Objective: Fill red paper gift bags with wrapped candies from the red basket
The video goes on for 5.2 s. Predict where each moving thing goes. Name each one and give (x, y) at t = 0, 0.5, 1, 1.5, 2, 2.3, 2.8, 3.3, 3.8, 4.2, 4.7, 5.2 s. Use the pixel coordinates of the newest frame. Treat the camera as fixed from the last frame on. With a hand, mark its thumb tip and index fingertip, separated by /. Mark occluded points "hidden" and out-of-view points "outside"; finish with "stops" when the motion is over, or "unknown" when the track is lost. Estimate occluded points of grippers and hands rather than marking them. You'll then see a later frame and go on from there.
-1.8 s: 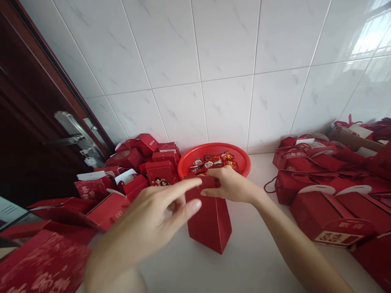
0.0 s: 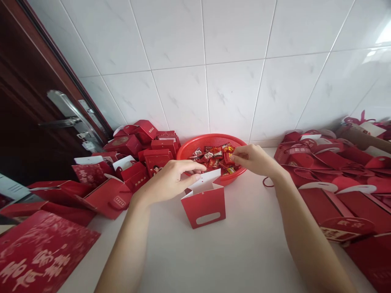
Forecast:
left hand: (201, 173)/(207, 169) (204, 172)/(209, 171) (209, 160)/(209, 162) (210, 165)/(213, 167) (207, 180)/(204, 169) (208, 181)/(204, 171) (209, 178)/(217, 167) (219, 163)/(221, 157) (214, 155)/(218, 147) (212, 151)/(215, 152) (217, 153)/(219, 152) (222, 152)/(222, 153)
right hand: (231, 157)/(239, 164) (228, 156)/(230, 163) (227, 160)/(230, 165) (227, 160)/(230, 166) (227, 160)/(229, 166) (227, 161)/(228, 165) (238, 149)/(236, 149) (238, 151)/(235, 151) (236, 152)/(233, 153) (234, 155)/(230, 157) (225, 158)/(226, 160) (226, 152)/(226, 150)

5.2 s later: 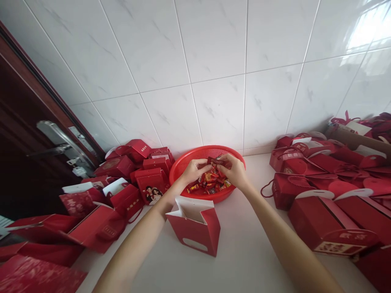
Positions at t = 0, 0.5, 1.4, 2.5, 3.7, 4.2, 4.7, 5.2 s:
bunch of red and pink candy packets: (218, 161) (222, 158) (237, 155) (237, 154) (234, 153) stops
left hand: (214, 167)/(216, 166) (213, 166)/(217, 157) (210, 161)/(213, 161) (222, 174)/(221, 179) (220, 165)/(218, 165) (208, 174)/(217, 173) (211, 176)/(217, 175) (211, 176)/(213, 174)
right hand: (219, 166)/(219, 164) (220, 156)/(225, 158) (237, 153)/(239, 154) (234, 153)/(237, 157) (232, 154)/(235, 157) stops

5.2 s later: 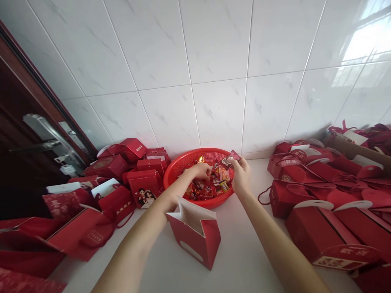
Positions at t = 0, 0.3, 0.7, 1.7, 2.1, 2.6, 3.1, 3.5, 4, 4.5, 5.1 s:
left hand: (208, 180)/(211, 178) (215, 156)/(218, 153) (215, 155)/(214, 150) (219, 161)/(219, 156) (215, 184)/(213, 183) (214, 198)/(215, 195) (213, 198)/(216, 198) (212, 174)/(217, 174) (211, 167)/(214, 165) (216, 167)/(214, 164) (210, 167)/(211, 166)

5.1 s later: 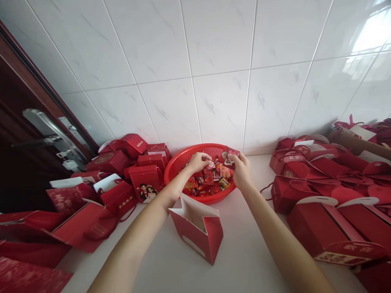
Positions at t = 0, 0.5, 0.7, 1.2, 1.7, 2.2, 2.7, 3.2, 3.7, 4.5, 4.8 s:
left hand: (211, 163)/(212, 162) (210, 168)/(212, 170) (209, 169)/(213, 170) (213, 182)/(217, 177) (216, 191)/(220, 189) (210, 194)/(212, 195) (216, 173)/(218, 172) (218, 156)/(215, 152) (215, 153)/(213, 148) (210, 154)/(214, 148) (213, 156)/(214, 147)

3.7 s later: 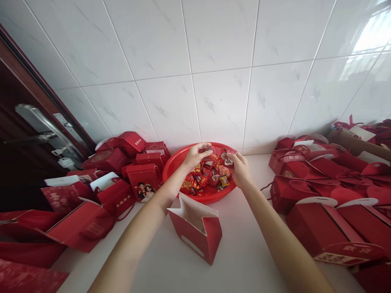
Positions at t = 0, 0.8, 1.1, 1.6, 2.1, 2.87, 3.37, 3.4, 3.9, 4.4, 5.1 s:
left hand: (215, 152)/(212, 147) (209, 153)/(213, 147) (213, 155)/(214, 147) (215, 152)/(214, 145) (215, 154)/(214, 149) (210, 172)/(210, 172) unknown

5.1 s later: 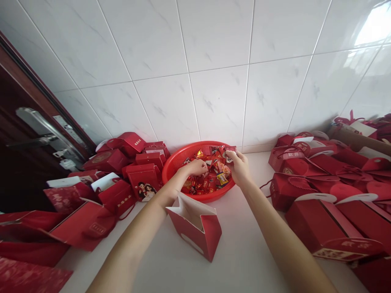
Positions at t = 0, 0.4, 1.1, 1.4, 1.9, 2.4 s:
bunch of red and pink candy packets: (229, 153) (229, 153) (228, 153) (224, 153) (208, 157) (206, 156)
red and silver wrapped candies: hidden (206, 164) (206, 162) (198, 150) (186, 152) (176, 163)
left hand: (204, 173)/(204, 177) (204, 162)/(206, 155) (212, 167)/(211, 167) (204, 143)/(207, 147) (185, 157)/(185, 146) (177, 164)/(181, 161)
right hand: (226, 150)/(226, 153) (226, 151)/(226, 153) (224, 151)/(226, 154) (221, 151)/(221, 152) (205, 159)/(204, 161) (202, 158)/(200, 159)

